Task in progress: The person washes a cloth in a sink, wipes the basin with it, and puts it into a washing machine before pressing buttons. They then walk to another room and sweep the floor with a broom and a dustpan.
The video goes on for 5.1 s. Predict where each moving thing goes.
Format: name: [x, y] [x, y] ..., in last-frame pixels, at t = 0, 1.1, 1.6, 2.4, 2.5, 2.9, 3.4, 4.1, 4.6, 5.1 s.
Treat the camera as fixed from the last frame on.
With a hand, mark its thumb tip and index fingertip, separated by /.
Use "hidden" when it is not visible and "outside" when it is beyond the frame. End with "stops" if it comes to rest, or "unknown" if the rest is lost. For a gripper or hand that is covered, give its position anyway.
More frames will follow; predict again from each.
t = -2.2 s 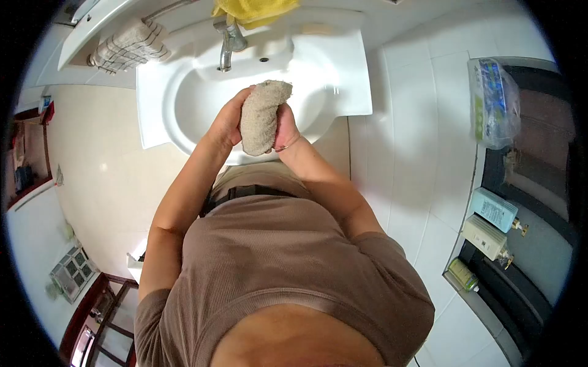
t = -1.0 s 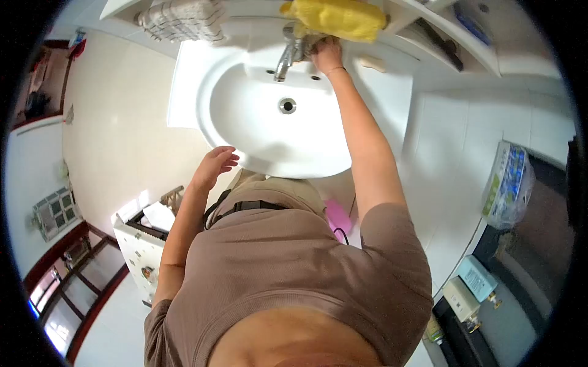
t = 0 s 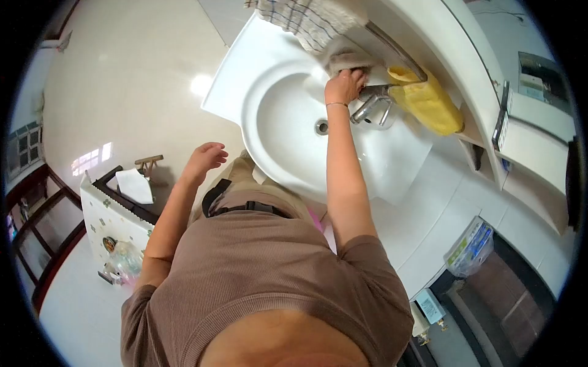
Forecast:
beige cloth: [347, 61] [247, 108] [295, 62] [362, 182] [390, 164] [383, 168] hidden hidden [368, 127] [332, 145]
left hand: [220, 144]/[224, 145] [193, 149]/[200, 148] [200, 148]/[205, 147] [250, 142]/[252, 142] [256, 143]/[258, 144] [267, 153]/[269, 152] [246, 153]/[249, 153] [200, 163]/[205, 161] [215, 152]/[220, 151] [218, 149]/[223, 149]
right hand: [340, 73]/[343, 68] [238, 126]/[234, 126] [283, 77]/[278, 63] [371, 175]/[368, 177] [401, 167]/[397, 160] [379, 185]/[375, 176] [358, 150]/[352, 146] [276, 107]/[278, 98] [368, 127]/[367, 122] [300, 147]/[298, 143]

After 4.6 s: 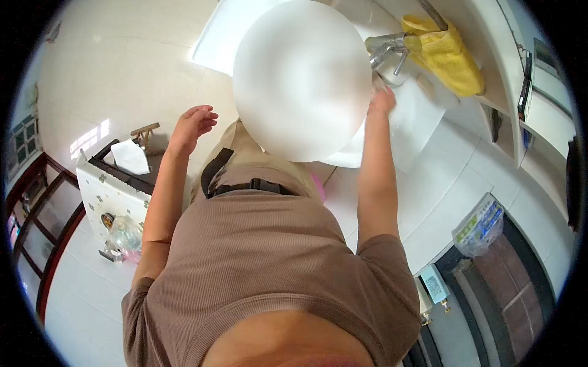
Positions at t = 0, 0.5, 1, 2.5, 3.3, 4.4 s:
beige cloth: [379, 84] [336, 100] [283, 123] [391, 138] [403, 124] [412, 134]
left hand: [206, 106]/[212, 106] [209, 103]/[215, 103] [226, 103]/[230, 104] [256, 123]/[259, 122] [254, 133]/[257, 131] [149, 171]/[154, 169]
right hand: [378, 84]/[378, 78] [302, 102]/[300, 98] [299, 145]/[296, 143] [411, 139]/[408, 126] [416, 125]/[420, 120] [321, 110]/[317, 97]

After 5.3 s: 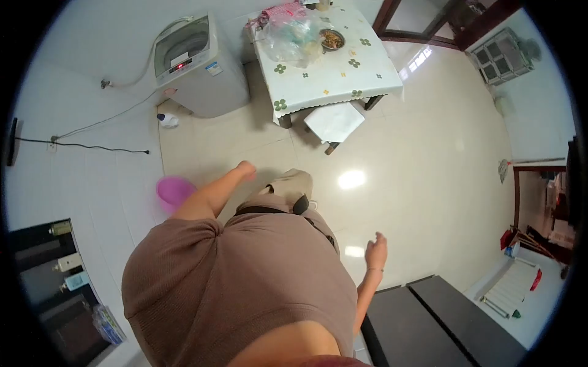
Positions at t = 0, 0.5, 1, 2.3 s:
left hand: [253, 168]/[252, 170] [296, 155]/[297, 159] [334, 152]/[329, 154] [219, 172]/[222, 175]
right hand: [372, 240]/[378, 231] [401, 228]/[404, 222] [398, 242]/[398, 238] [351, 171]/[350, 170]

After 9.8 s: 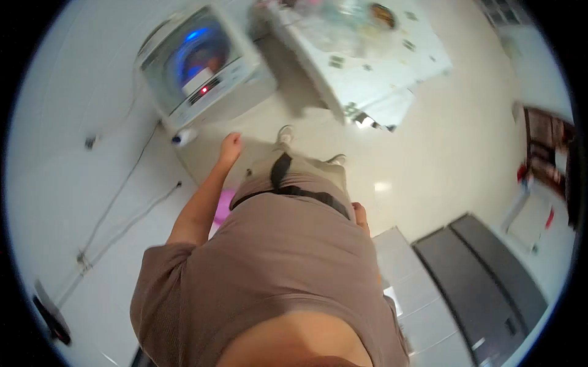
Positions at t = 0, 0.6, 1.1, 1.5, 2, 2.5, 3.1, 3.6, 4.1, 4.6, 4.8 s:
left hand: [238, 136]/[239, 135] [333, 154]/[328, 153] [365, 126]/[361, 125] [473, 110]/[469, 108] [475, 115]/[471, 113] [488, 88]/[486, 85] [525, 118]/[523, 116] [520, 105]/[520, 106] [541, 126]/[540, 125] [530, 127]/[530, 126] [536, 130]/[536, 130]
right hand: [353, 207]/[353, 203] [392, 227]/[391, 223] [439, 204]/[437, 201] [435, 219]/[431, 218] [501, 179]/[499, 178] [505, 177]/[503, 178] [520, 173]/[518, 173] [525, 173]/[524, 172] [530, 179]/[529, 178] [541, 183]/[541, 182] [548, 184]/[547, 184]

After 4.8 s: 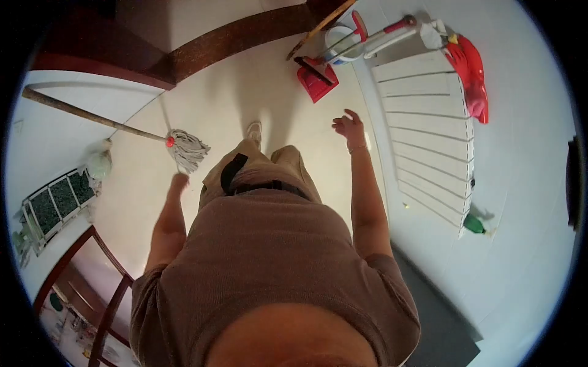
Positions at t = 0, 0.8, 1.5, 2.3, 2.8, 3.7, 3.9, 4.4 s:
red long-handled dustpan: [318, 81] [318, 81] [298, 82] [208, 95] [208, 120] [225, 144] [224, 141] [224, 137]
red broom with metal handle: [314, 71] [344, 74] [315, 101] [228, 73] [303, 13] [228, 37] [198, 34] [189, 46]
left hand: [189, 178]/[189, 181] [357, 23]/[359, 16] [312, 62]/[311, 62] [187, 144]/[185, 148] [197, 149]/[198, 153] [224, 171]/[226, 174] [223, 168]/[225, 171] [228, 167]/[232, 171]
right hand: [343, 115]/[344, 109] [387, 34]/[374, 32] [358, 42]/[352, 42] [279, 38]/[272, 39] [290, 1]/[292, 2] [232, 22]/[235, 23] [222, 4]/[225, 4] [202, 36]/[201, 35]

